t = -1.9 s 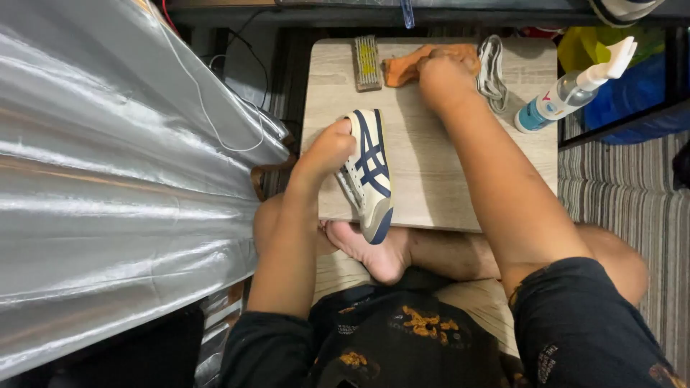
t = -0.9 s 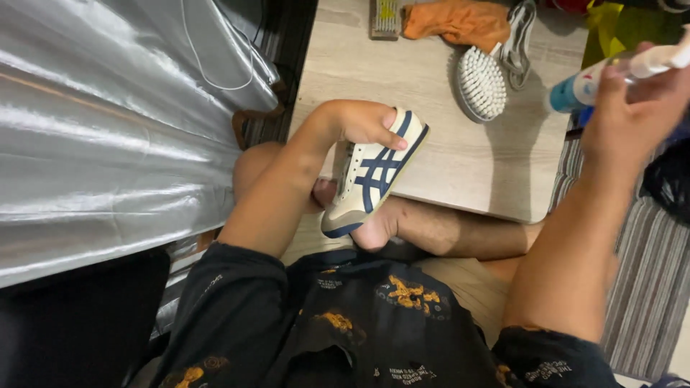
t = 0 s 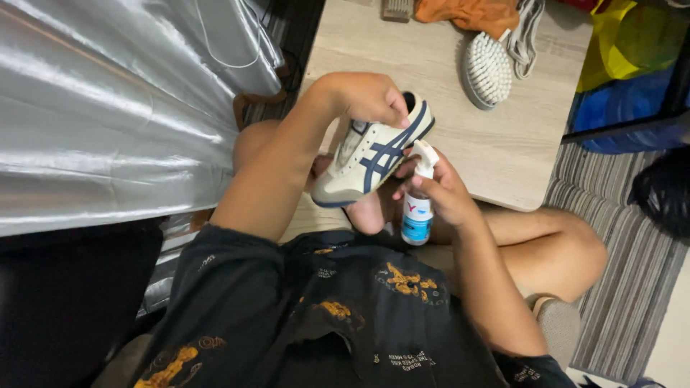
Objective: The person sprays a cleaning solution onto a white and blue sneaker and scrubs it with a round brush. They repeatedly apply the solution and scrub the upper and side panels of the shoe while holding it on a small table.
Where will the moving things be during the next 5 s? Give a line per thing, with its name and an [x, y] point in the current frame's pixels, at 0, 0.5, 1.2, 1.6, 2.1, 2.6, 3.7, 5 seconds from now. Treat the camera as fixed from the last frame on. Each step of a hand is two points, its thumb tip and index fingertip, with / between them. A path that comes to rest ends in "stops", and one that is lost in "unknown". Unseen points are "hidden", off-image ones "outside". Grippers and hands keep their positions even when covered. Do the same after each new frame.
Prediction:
white and blue sneaker: [372, 154] [382, 147] [383, 147] [381, 145] [384, 139] [382, 144] [389, 163] [390, 162]
spray bottle with blue label: [419, 199] [430, 197] [434, 198] [435, 205] [432, 202] [432, 202] [444, 207] [451, 194]
left hand: [405, 124]/[403, 128] [404, 119]/[406, 124] [426, 103]/[420, 125] [423, 110]/[419, 123] [429, 87]/[415, 98] [428, 85]/[407, 110] [430, 123]/[428, 131] [426, 122]/[425, 127]
right hand: [413, 180]/[407, 151] [426, 171]/[421, 146] [429, 171]/[425, 148] [424, 178]/[419, 160] [420, 180]/[413, 162] [418, 177]/[414, 160] [431, 184]/[422, 169] [438, 164]/[433, 153]

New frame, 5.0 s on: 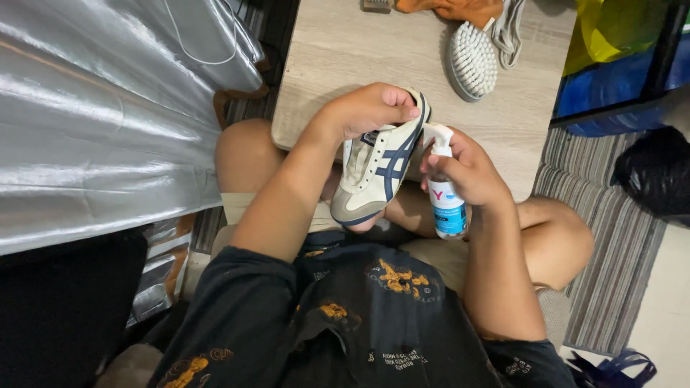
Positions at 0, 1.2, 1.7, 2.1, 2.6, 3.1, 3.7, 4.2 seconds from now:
white and blue sneaker: [381, 160] [377, 106] [379, 122] [376, 122] [373, 115] [382, 112] [392, 117] [401, 123]
spray bottle with blue label: [444, 190] [553, 66] [565, 67] stops
round white scrub brush: [472, 61] [472, 61] [472, 61] [471, 54] [451, 104] [465, 127] [445, 135] [464, 156]
left hand: [417, 117]/[415, 122] [348, 57]/[347, 68] [346, 89]/[358, 69] [358, 90]/[361, 75] [352, 91]/[349, 77] [359, 95]/[357, 86] [371, 106]/[374, 113] [326, 84]/[344, 83]
right hand: [430, 160]/[424, 148] [568, 39]/[594, 35] [559, 64]/[612, 48] [451, 84]/[507, 44] [457, 136]/[472, 87] [474, 125]/[487, 115] [439, 158]/[465, 123] [459, 178]/[492, 148]

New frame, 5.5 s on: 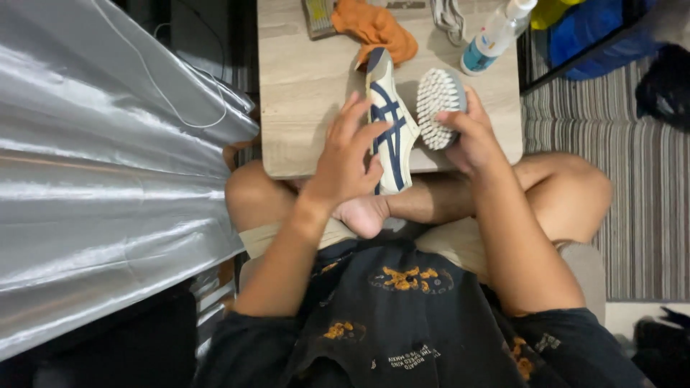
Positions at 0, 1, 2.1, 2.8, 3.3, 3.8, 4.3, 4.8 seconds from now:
white and blue sneaker: [390, 121] [409, 162] [365, 101] [380, 121] [426, 141] [395, 116] [447, 143] [410, 111]
round white scrub brush: [440, 108] [484, 121] [355, 129] [376, 156] [321, 105] [390, 148] [340, 108] [406, 146]
left hand: [375, 157]/[387, 127] [409, 139]/[401, 133] [341, 113]/[367, 102] [299, 118]/[364, 95] [309, 120]/[360, 102] [317, 120]/[379, 92] [320, 113]/[369, 88] [309, 106]/[372, 74]
right hand: [439, 116]/[445, 85] [483, 132]/[507, 88] [346, 147]/[354, 106] [368, 174]/[371, 138] [302, 121]/[310, 87] [379, 166]/[385, 131] [332, 129]/[332, 94] [391, 162]/[400, 127]

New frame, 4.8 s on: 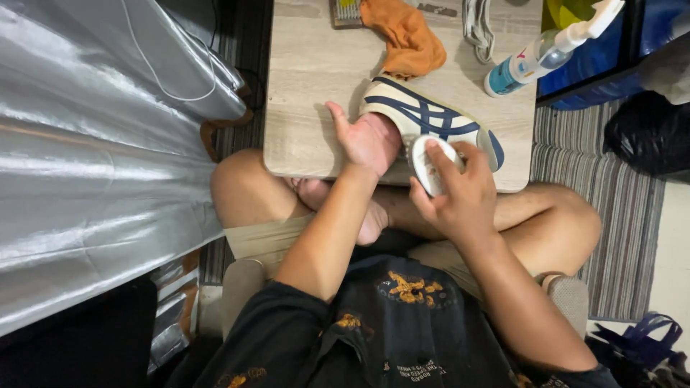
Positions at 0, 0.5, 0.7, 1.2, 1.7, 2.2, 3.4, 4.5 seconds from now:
white and blue sneaker: [431, 124] [467, 145] [412, 103] [480, 153] [395, 99] [486, 154] [465, 133] [460, 136]
round white scrub brush: [434, 165] [378, 99] [402, 133] [392, 112] [416, 130] [400, 110] [363, 93] [364, 91]
left hand: [327, 102]/[398, 79] [334, 104]/[382, 87] [332, 104]/[393, 88] [336, 108]/[399, 98] [330, 108]/[399, 99] [337, 105]/[402, 100] [328, 105]/[386, 91] [329, 105]/[382, 91]
right hand: [413, 177]/[430, 144] [366, 125]/[371, 77] [387, 153]/[397, 115] [374, 134]/[385, 96] [403, 158]/[409, 109] [383, 133]/[392, 92] [355, 118]/[355, 83] [355, 116]/[356, 83]

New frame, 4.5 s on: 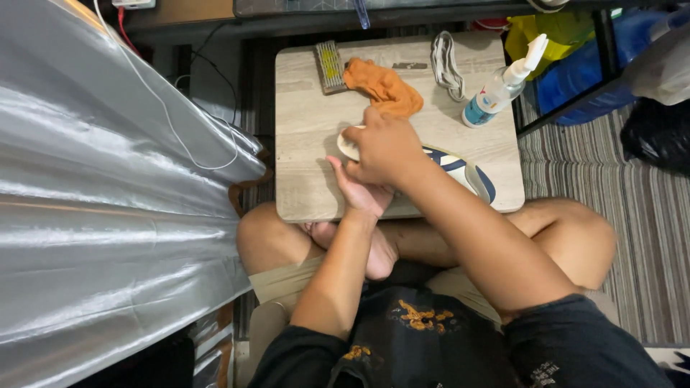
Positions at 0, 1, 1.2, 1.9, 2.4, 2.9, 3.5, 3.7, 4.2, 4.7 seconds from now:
white and blue sneaker: [448, 168] [452, 172] [447, 177] [458, 175] [444, 163] [456, 176] [446, 162] [422, 158] [437, 173] [406, 148]
round white scrub brush: [354, 142] [357, 142] [354, 153] [366, 151] [388, 174] [372, 162] [386, 171] [412, 187] [347, 148] [409, 175]
left hand: [329, 158]/[373, 140] [328, 154]/[373, 131] [328, 151]/[369, 129] [327, 159]/[372, 134] [325, 158]/[379, 137] [330, 156]/[374, 137] [331, 162]/[377, 143] [328, 155]/[388, 139] [327, 156]/[369, 133] [321, 154]/[383, 139]
right hand: [349, 164]/[347, 137] [352, 167]/[349, 137] [351, 176]/[346, 146] [359, 175]/[357, 144] [379, 196]/[377, 160] [363, 184]/[364, 152] [378, 194]/[379, 158] [399, 207]/[404, 172] [344, 166]/[343, 140] [400, 198]/[403, 161]

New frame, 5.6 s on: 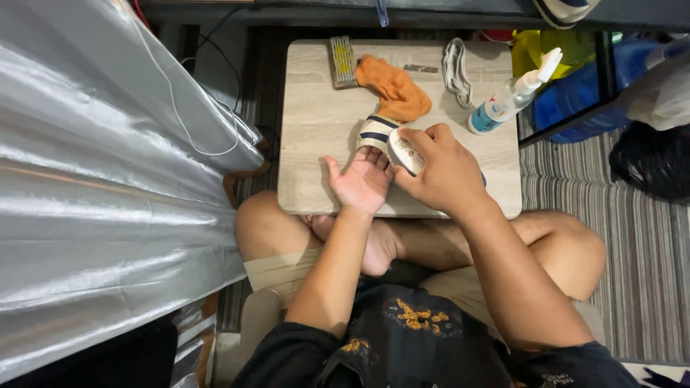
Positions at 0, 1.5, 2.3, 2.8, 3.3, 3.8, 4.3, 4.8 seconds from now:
white and blue sneaker: [382, 134] [421, 149] [445, 170] [442, 157] [447, 169] [431, 157] [442, 169] [433, 156]
round white scrub brush: [408, 151] [399, 173] [378, 159] [396, 171] [371, 153] [414, 182] [367, 147] [412, 182]
left hand: [325, 159]/[367, 147] [322, 154]/[369, 141] [329, 154]/[375, 139] [336, 148]/[392, 144] [328, 152]/[377, 136] [331, 151]/[382, 152] [332, 154]/[377, 139] [331, 148]/[385, 153]
right hand: [397, 170]/[402, 135] [387, 192]/[394, 157] [364, 178]/[370, 144] [380, 187]/[389, 156] [361, 174]/[363, 140] [399, 199]/[409, 166] [359, 168]/[359, 132] [398, 200]/[406, 168]

